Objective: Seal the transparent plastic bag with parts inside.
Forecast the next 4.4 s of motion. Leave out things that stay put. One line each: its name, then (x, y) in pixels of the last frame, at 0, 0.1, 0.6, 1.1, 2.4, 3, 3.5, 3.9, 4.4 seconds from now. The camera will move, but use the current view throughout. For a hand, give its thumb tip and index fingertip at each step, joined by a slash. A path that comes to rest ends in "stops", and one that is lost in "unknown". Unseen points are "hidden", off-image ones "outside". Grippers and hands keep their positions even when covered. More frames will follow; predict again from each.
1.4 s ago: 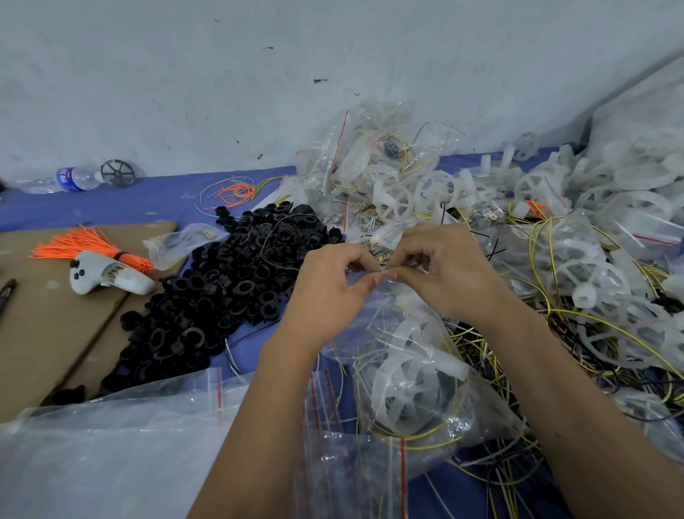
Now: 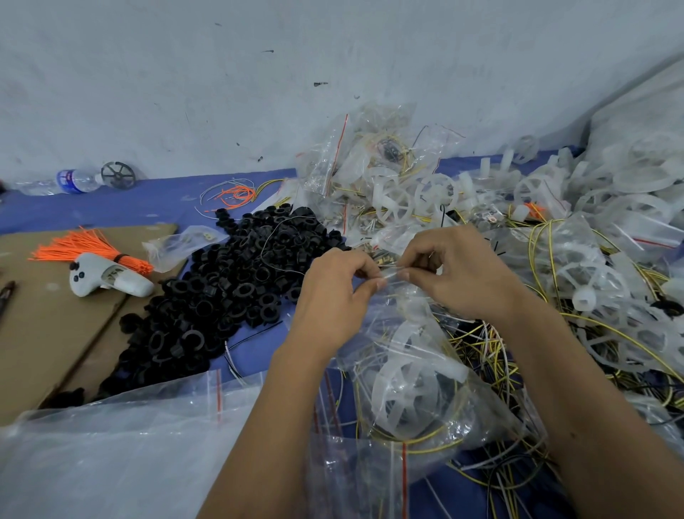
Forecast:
left hand: (381, 280)/(381, 285) (383, 281)/(380, 285) (381, 280)/(381, 283) (382, 279)/(378, 282) (381, 290)/(377, 287) (356, 293)/(348, 290) (356, 285)/(349, 281) (355, 285)/(352, 286) (360, 290)/(354, 289)
right hand: (402, 272)/(401, 273) (394, 277)/(396, 277) (388, 282)/(390, 275) (386, 282)/(389, 279) (384, 290)/(381, 285) (396, 287)/(390, 282) (390, 287)/(386, 267) (388, 285)/(391, 282) (383, 286)/(384, 281)

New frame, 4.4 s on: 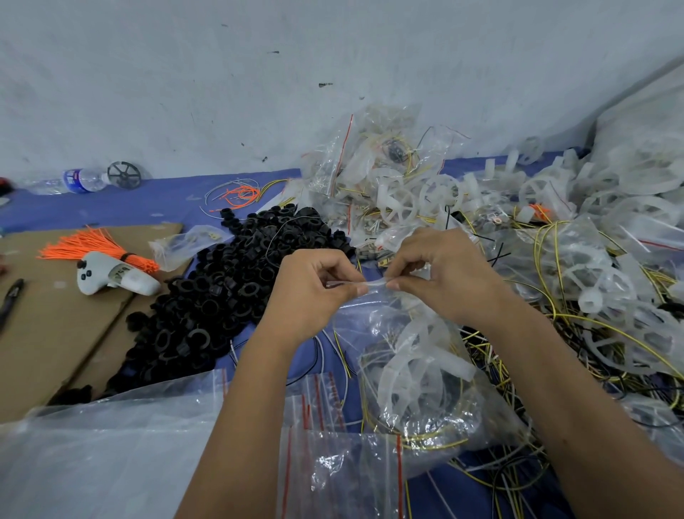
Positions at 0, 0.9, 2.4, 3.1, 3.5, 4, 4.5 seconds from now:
clear zip bag with white plastic wheels and wires: (417, 372) (416, 371) (415, 370) (416, 370) (415, 372) (415, 367) (418, 358)
left hand: (365, 291)/(360, 289) (370, 290)/(362, 291) (355, 286)/(351, 288) (367, 280)/(365, 281) (363, 285)/(361, 287) (348, 273)/(342, 281) (357, 268)/(353, 285)
right hand: (389, 287)/(389, 282) (379, 285)/(379, 281) (412, 287)/(411, 281) (383, 284)/(383, 281) (368, 290)/(371, 287) (386, 283)/(388, 279) (414, 263)/(462, 277)

